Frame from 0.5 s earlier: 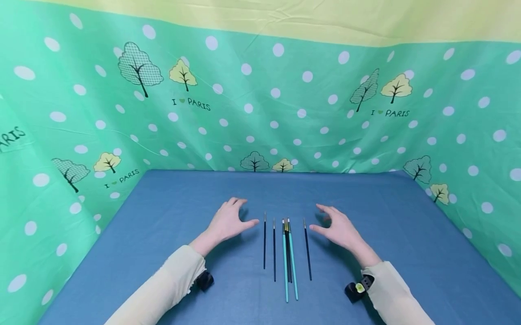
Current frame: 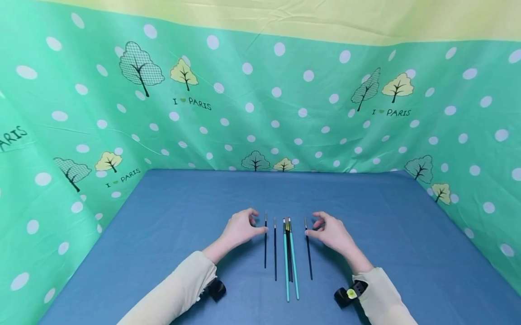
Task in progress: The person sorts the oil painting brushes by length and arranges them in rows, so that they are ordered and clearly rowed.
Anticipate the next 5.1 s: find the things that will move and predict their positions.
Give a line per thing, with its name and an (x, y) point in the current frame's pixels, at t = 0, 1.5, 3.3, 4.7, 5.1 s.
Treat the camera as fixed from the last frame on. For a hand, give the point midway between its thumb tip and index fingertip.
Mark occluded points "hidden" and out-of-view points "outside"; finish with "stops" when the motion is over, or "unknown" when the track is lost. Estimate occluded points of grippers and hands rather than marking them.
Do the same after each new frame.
short thin black paintbrush: (265, 242) (263, 242) (252, 215) (239, 195) (239, 194)
left hand: (260, 224) (264, 232) (252, 205) (237, 188) (237, 188)
right hand: (308, 224) (302, 232) stops

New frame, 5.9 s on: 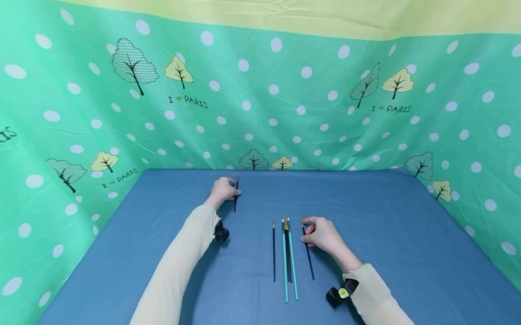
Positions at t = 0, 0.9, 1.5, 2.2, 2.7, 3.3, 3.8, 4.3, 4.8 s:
thin black paintbrush: (274, 251) (274, 251) (274, 251) (270, 251) (267, 248) (257, 231) (243, 208) (231, 193) (229, 193)
left hand: (234, 188) (251, 215) (272, 238) (271, 242) (270, 239) (260, 222) (244, 200) (230, 188) (227, 186)

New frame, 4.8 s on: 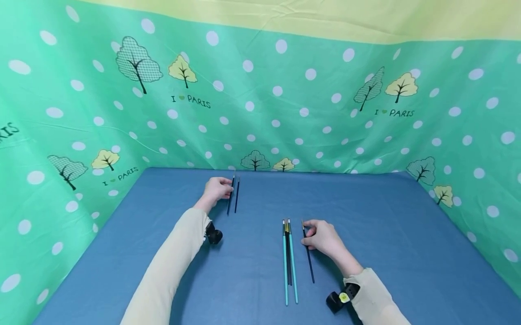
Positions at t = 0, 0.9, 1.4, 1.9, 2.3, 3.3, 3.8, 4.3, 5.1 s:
long teal paintbrush: (285, 263) (285, 263) (285, 263) (285, 263) (285, 263) (285, 263) (280, 261) (278, 260) (276, 257)
left hand: (228, 186) (228, 188) (228, 187) (232, 195) (249, 211) (284, 239) (283, 238) stops

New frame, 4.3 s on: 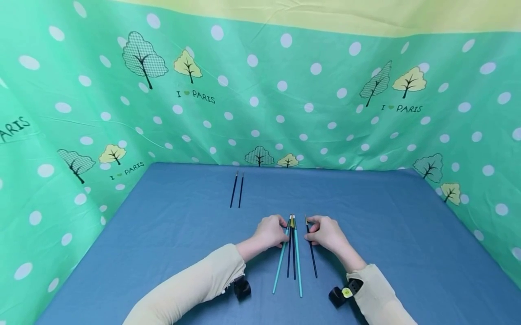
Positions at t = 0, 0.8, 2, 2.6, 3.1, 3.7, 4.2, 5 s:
long teal paintbrush: (282, 255) (279, 252) (248, 249) (235, 250) (235, 250) (234, 250) (235, 242) (235, 242)
left hand: (286, 235) (283, 232) (246, 228) (232, 231) (233, 232) (233, 231) (245, 222) (286, 232)

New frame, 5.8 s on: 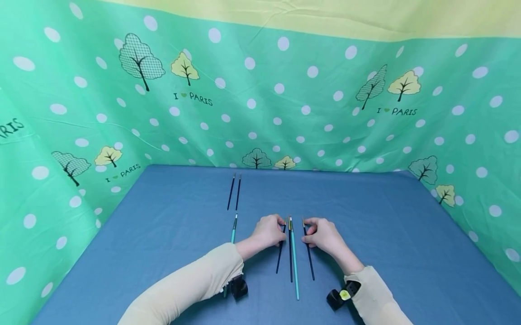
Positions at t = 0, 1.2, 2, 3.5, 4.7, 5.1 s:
black paintbrush with gold ferrule: (281, 246) (265, 228) (232, 197) (225, 191) stops
left hand: (283, 233) (268, 216) (231, 189) (223, 184) (241, 197) (265, 220)

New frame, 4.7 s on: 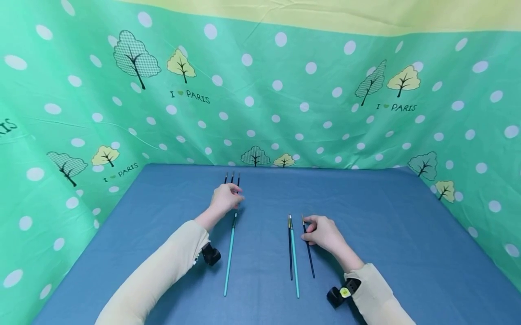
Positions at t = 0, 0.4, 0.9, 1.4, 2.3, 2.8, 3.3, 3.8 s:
black paintbrush with gold ferrule: (291, 249) (291, 249) (291, 249) (291, 249) (280, 242) (275, 239) (263, 223) (240, 205)
left hand: (240, 196) (264, 218) (287, 237) (289, 237) (280, 232) (279, 228) (267, 211) (241, 194)

